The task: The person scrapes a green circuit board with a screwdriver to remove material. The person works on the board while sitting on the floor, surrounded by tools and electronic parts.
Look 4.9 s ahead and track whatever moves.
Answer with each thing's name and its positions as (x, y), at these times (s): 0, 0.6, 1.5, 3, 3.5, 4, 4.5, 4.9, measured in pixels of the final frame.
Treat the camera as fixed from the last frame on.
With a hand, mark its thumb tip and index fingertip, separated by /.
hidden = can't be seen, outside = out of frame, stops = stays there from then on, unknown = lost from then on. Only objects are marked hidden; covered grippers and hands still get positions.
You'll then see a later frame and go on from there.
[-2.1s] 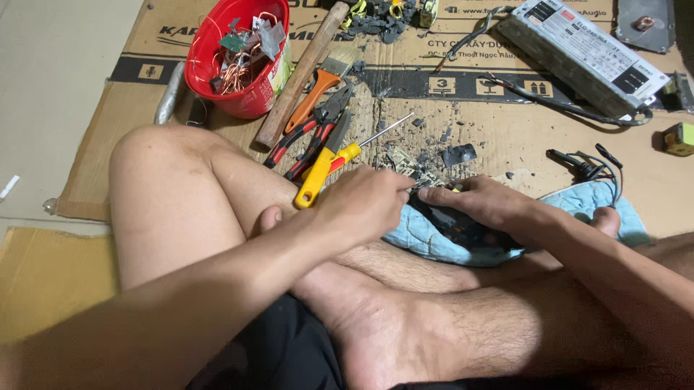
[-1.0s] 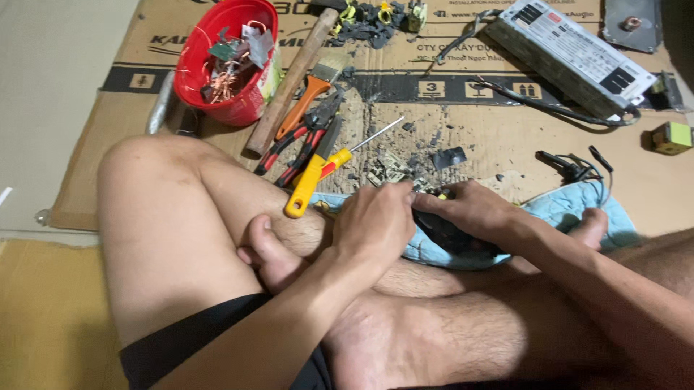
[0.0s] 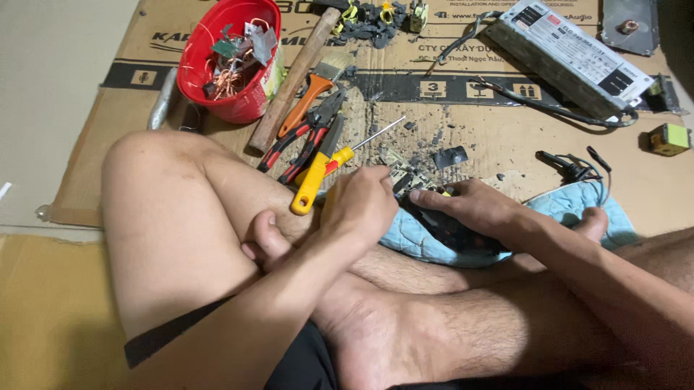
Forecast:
green circuit board with black potting: (429, 198) (430, 196) (427, 195) (427, 198) (427, 197) (426, 195) (427, 190) (433, 175)
flat screwdriver with amber handle: (395, 186) (408, 177) hidden hidden hidden (400, 187) (391, 191) (399, 182)
knife with yellow handle: (319, 164) (319, 164) (319, 164) (332, 162) (332, 159) (332, 159) (344, 152) (365, 153)
left hand: (383, 180)/(393, 175) (400, 192)/(410, 182) (394, 199)/(410, 193) (395, 190)/(404, 191) (396, 208)/(406, 201) (372, 213)/(395, 200) (376, 201)/(385, 195) (410, 181)/(415, 182)
right hand: (402, 199)/(431, 223) (407, 199)/(436, 220) (407, 196)/(434, 221) (408, 195)/(437, 221) (410, 196)/(439, 219) (406, 195)/(436, 222) (411, 224)/(438, 200) (417, 197)/(451, 193)

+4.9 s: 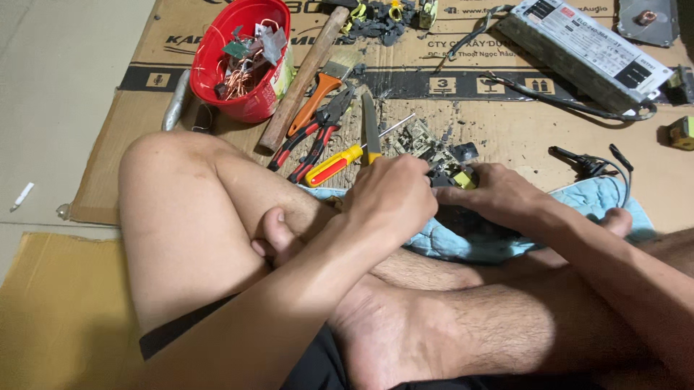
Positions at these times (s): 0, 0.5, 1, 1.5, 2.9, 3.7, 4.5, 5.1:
green circuit board with black potting: (442, 173) (443, 168) (445, 167) (445, 162) stops
flat screwdriver with amber handle: (408, 181) (417, 170) (407, 159) (395, 147) (419, 166) (421, 163) hidden hidden
left hand: (418, 179)/(424, 181) (401, 182)/(385, 183) (405, 163)/(396, 174) (383, 155)/(390, 146) (390, 171)/(406, 169) (401, 180)/(417, 173) (418, 170)/(421, 171) (423, 159)/(426, 169)
right hand: (426, 196)/(461, 192) (427, 190)/(461, 186) (428, 189)/(465, 187) (450, 188)/(467, 162) (441, 197)/(473, 172) stops

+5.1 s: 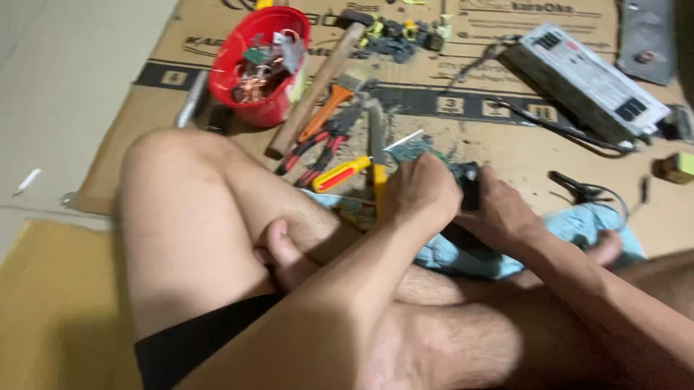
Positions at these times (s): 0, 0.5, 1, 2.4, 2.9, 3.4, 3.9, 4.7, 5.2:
green circuit board with black potting: (448, 173) (447, 174) (445, 173) (445, 175) (452, 166) (455, 159) (456, 165) (441, 162) (454, 167)
left hand: (434, 175)/(434, 184) (428, 197)/(429, 193) (431, 204)/(426, 200) (441, 213)/(448, 223) (442, 196)/(450, 184) (447, 190)/(457, 191) (446, 187)/(454, 169) (485, 181)/(479, 195) (476, 183)/(473, 182)
right hand: (445, 209)/(477, 189) (444, 209)/(479, 187) (440, 209)/(474, 187) (443, 211)/(475, 188) (465, 197)/(490, 179) (466, 190)/(489, 174) (473, 196)/(513, 192) (475, 205)/(494, 190) (475, 198)/(496, 186)

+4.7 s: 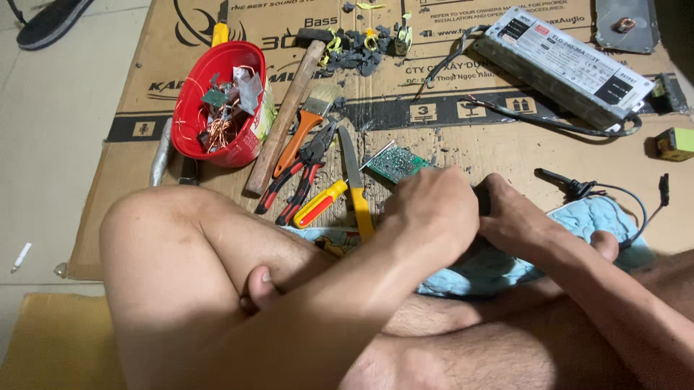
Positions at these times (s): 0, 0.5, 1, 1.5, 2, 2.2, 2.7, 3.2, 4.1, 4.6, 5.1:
green circuit board with black potting: (421, 173) (432, 180) (424, 187) (425, 185) (431, 184) (430, 184) (448, 173) (430, 190) (427, 194) stops
flat screwdriver with amber handle: hidden hidden hidden (396, 196) (414, 192) (410, 193) (386, 187) (395, 202) (403, 217) stops
left hand: (455, 208)/(454, 218) (447, 210)/(448, 202) (383, 221)/(388, 218) (388, 220)/(396, 213) (404, 227)/(416, 212) (390, 232)/(406, 208) (374, 211)/(386, 188) (388, 223)/(393, 197) (387, 227)/(395, 248) (375, 236)/(387, 241) (396, 236)/(400, 222)
right hand: (460, 215)/(478, 195) (456, 212)/(478, 193) (445, 224)/(445, 171) (445, 179)/(463, 181) (439, 227)/(475, 199) (439, 222)/(472, 198) (478, 181)/(461, 207) (449, 205)/(446, 213) (450, 202)/(460, 209) (450, 200)/(458, 210) (453, 200)/(464, 211)

